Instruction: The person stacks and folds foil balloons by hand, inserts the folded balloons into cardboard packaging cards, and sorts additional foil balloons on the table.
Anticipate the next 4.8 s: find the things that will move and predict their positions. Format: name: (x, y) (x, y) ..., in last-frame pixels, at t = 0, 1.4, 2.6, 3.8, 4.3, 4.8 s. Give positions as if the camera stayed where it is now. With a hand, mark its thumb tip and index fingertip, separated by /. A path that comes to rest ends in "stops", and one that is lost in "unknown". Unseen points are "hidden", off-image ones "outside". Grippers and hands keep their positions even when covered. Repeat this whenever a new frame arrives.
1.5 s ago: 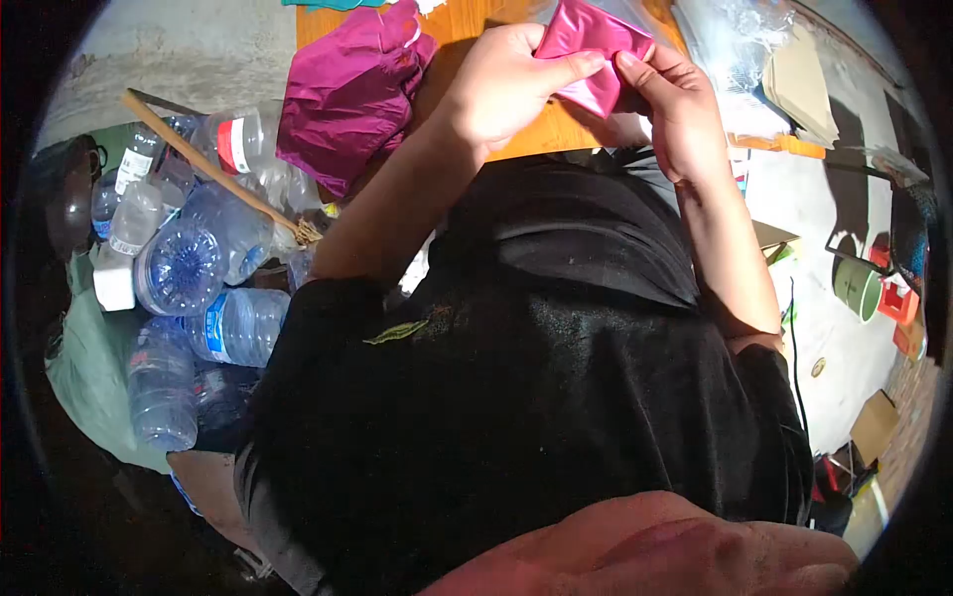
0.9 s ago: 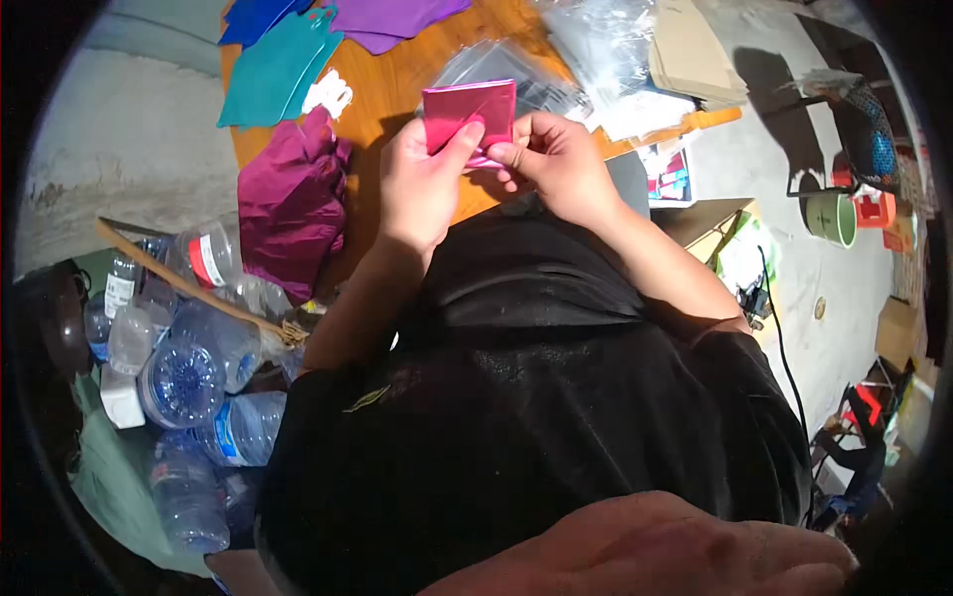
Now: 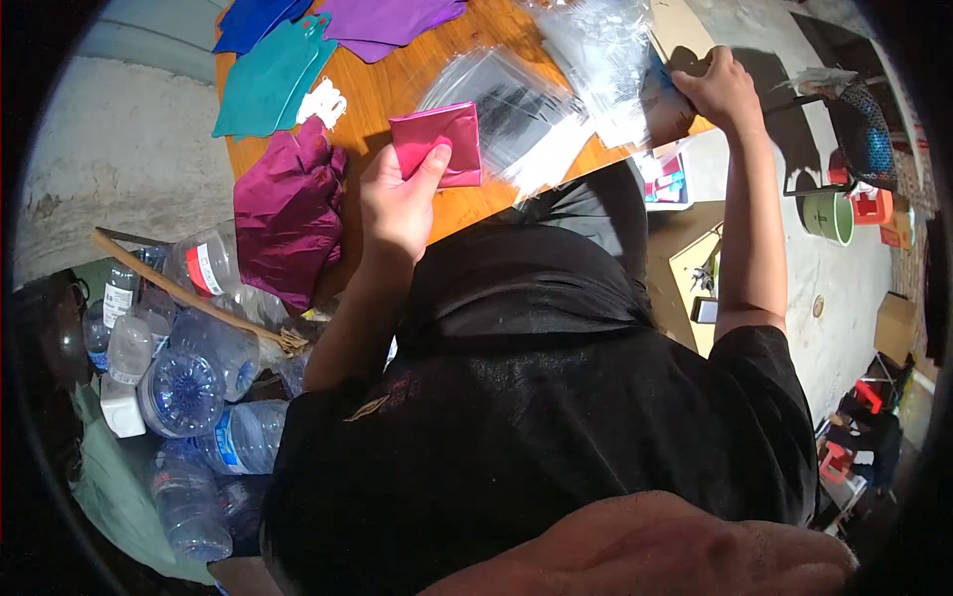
folded pink foil balloon: (438, 145) (404, 163) (442, 140) (482, 157) (472, 151) (479, 161)
tan cardboard packaging card with blue flap: (677, 33) (768, 18) (429, 105) (461, 160) (455, 147) (467, 156)
small white packet: hidden hidden hidden hidden (415, 142) (450, 149)
left hand: (441, 150)/(439, 142) (412, 166)/(414, 155) (460, 150)/(453, 138) (318, 117)/(314, 118) (405, 141)/(407, 142) (446, 152)/(440, 141)
right hand: (677, 75)/(715, 61) (812, 63)/(815, 46) (478, 141)/(480, 115) (509, 156)/(510, 143) (502, 153)/(500, 134) (508, 162)/(507, 142)

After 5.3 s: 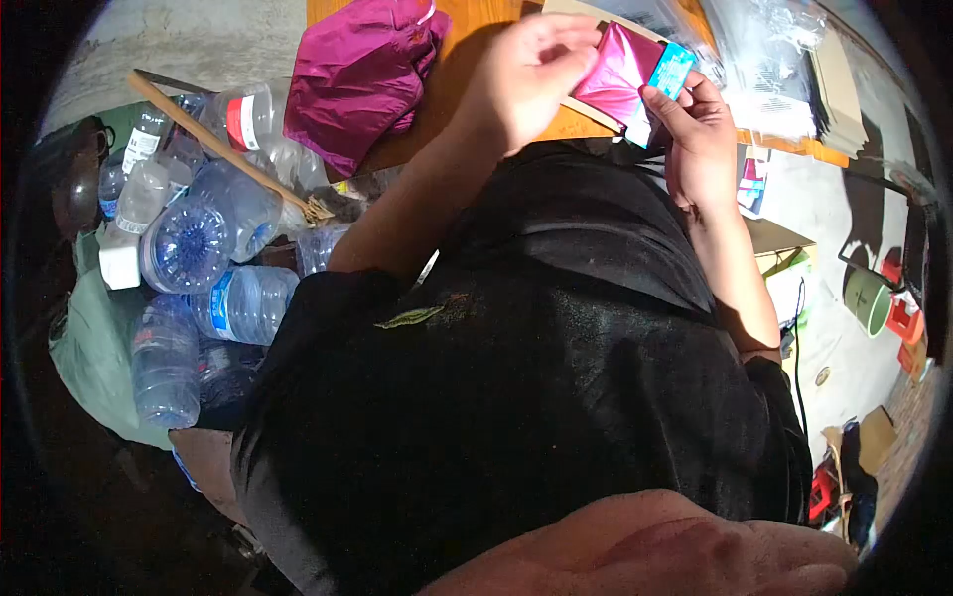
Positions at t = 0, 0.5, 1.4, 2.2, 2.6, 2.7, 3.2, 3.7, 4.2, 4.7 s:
folded pink foil balloon: (621, 76) (762, 119) (729, 172) (711, 174) (701, 171) (702, 171) (699, 169) (695, 168) (689, 159) (677, 134)
tan cardboard packaging card with blue flap: (608, 67) (743, 91) (708, 146) (689, 150) (679, 152) (680, 151) (677, 150) (673, 150) (669, 140) (662, 113)
clear plastic packaging sleeve: hidden hidden hidden hidden hidden hidden (645, 61) (642, 64) (609, 48) (589, 29)
left hand: (591, 51)/(593, 31) (622, 91)/(627, 58) (620, 97)/(621, 62) (617, 90)/(610, 64) (615, 82)/(610, 62) (618, 86)/(613, 60) (607, 81)/(604, 59) (610, 92)/(605, 73) (619, 97)/(612, 90) (630, 82)/(622, 72)
right hand: (655, 91)/(660, 70) (777, 146)/(787, 132) (746, 197)/(760, 178) (734, 196)/(741, 184) (726, 196)/(734, 168) (726, 196)/(735, 169) (725, 192)/(734, 168) (721, 191)/(727, 165) (715, 180)/(717, 154) (702, 157)/(711, 135)

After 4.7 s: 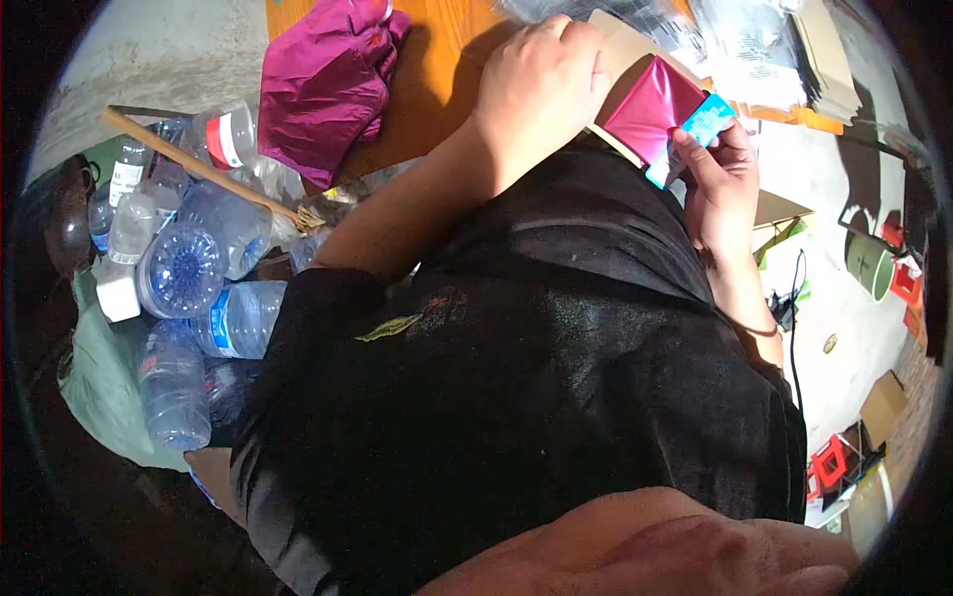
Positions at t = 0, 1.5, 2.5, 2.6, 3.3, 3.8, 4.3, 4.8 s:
folded pink foil balloon: (655, 113) (638, 37) (630, 25) (630, 28) (626, 27) (623, 26) (626, 23) (617, 20)
tan cardboard packaging card with blue flap: (637, 92) (592, 15) (656, 62) (659, 66) (663, 62) (654, 60) (663, 52) (656, 45)
clear plastic packaging sleeve: (548, 10) (553, 12) (552, 8) (552, 10) (545, 11) (575, 12) stops
left hand: (598, 62)/(588, 53) (622, 81)/(627, 51) (642, 58)/(641, 43) (640, 57)/(639, 42) (646, 53)/(635, 44) (617, 73)/(611, 58) (610, 76)/(607, 57) (606, 70)/(603, 50)
right hand: (684, 136)/(692, 111) (654, 79)/(654, 66) (659, 77)/(660, 65) (667, 77)/(668, 62) (662, 73)/(667, 70) (665, 73)/(679, 59) (642, 82)/(652, 57) (631, 84)/(643, 51)

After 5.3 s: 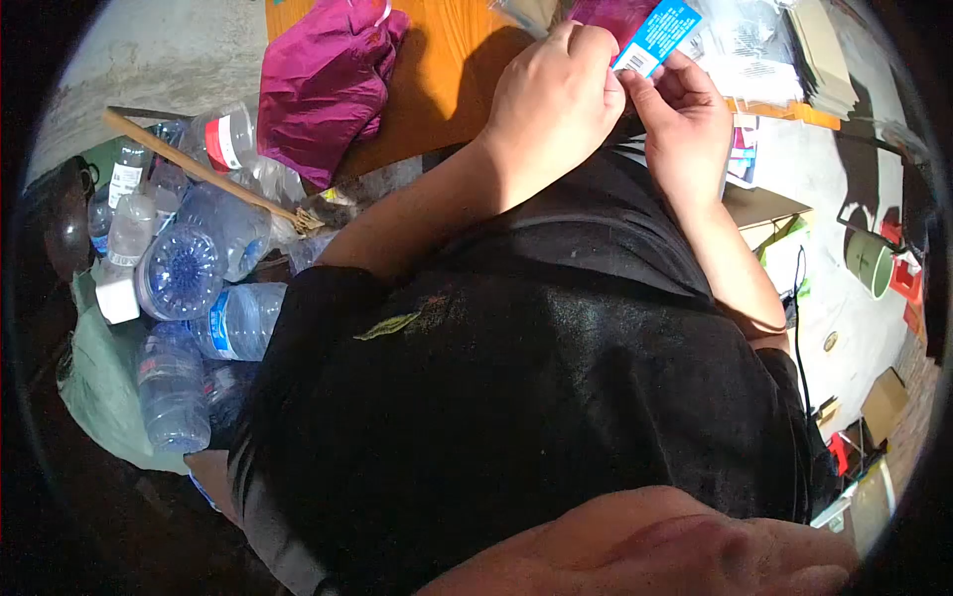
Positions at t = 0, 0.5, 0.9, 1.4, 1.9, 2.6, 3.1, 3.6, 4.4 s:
folded pink foil balloon: (614, 15) (597, 11) (582, 8) (603, 7) (611, 21) (602, 68) stops
tan cardboard packaging card with blue flap: (655, 37) (651, 25) (637, 20) (625, 20) (579, 3) (575, 50) stops
clear plastic packaging sleeve: (566, 9) (557, 8) (542, 8) (565, 6) (579, 3) (575, 50) stops
left hand: (606, 71)/(604, 49) (606, 70)/(603, 51) (595, 65)/(590, 52) (608, 72)/(589, 53) (533, 16)/outside (523, 1)/(524, 15) (524, 6)/(528, 24) (515, 11)/(520, 18) (513, 7)/(521, 15)
right hand: (631, 74)/(639, 44) (625, 63)/(634, 35) (615, 53)/(626, 24) (627, 40)/(638, 23) (655, 60)/(661, 59) (649, 96)/(657, 88) (644, 104)/(653, 98) (645, 106)/(659, 104) (648, 102)/(664, 100)

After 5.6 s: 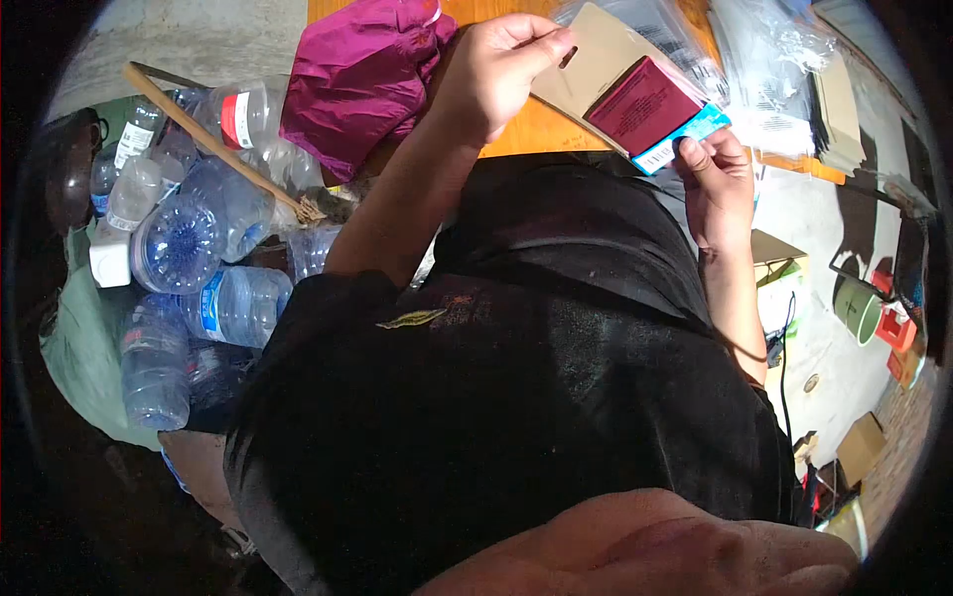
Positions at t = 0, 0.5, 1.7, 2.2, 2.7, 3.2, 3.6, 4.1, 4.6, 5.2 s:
left hand: (561, 40)/(574, 41) (571, 54)/(572, 55) (565, 35)/(577, 39) (572, 53)/(583, 61) (560, 41)/(573, 49) (570, 42)/(576, 47) (574, 49)/(581, 46) (585, 53)/(589, 58) (580, 68)/(579, 67) (565, 57)/(570, 59)
right hand: (688, 138)/(698, 139) (691, 142)/(700, 137) (680, 148)/(697, 155) (678, 147)/(688, 135) (675, 149)/(692, 151) (671, 151)/(694, 161) (672, 152)/(684, 146) (674, 149)/(687, 127) (678, 147)/(691, 125) (673, 151)/(691, 143)

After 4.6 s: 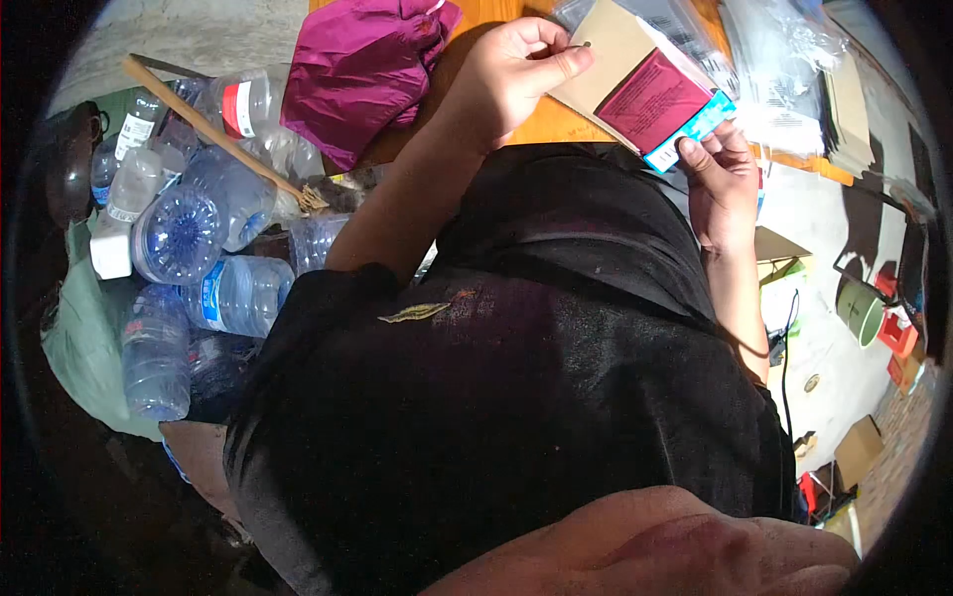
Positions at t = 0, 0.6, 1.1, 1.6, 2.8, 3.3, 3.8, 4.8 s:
folded pink foil balloon: (654, 101) (656, 94) (658, 96) (650, 96) hidden hidden hidden (585, 37)
tan cardboard packaging card with blue flap: (634, 82) (638, 73) (641, 74) (633, 71) hidden hidden hidden (563, 30)
clear plastic packaging sleeve: (634, 82) (638, 73) (641, 74) (633, 71) hidden hidden hidden (592, 44)
left hand: (588, 57)/(587, 56) (572, 45)/(578, 48) (569, 49)/(571, 50) (594, 60)/(590, 49) unknown
right hand: (687, 141)/(701, 119) (682, 145)/(701, 138) (676, 145)/(697, 143) (674, 151)/(696, 146) unknown

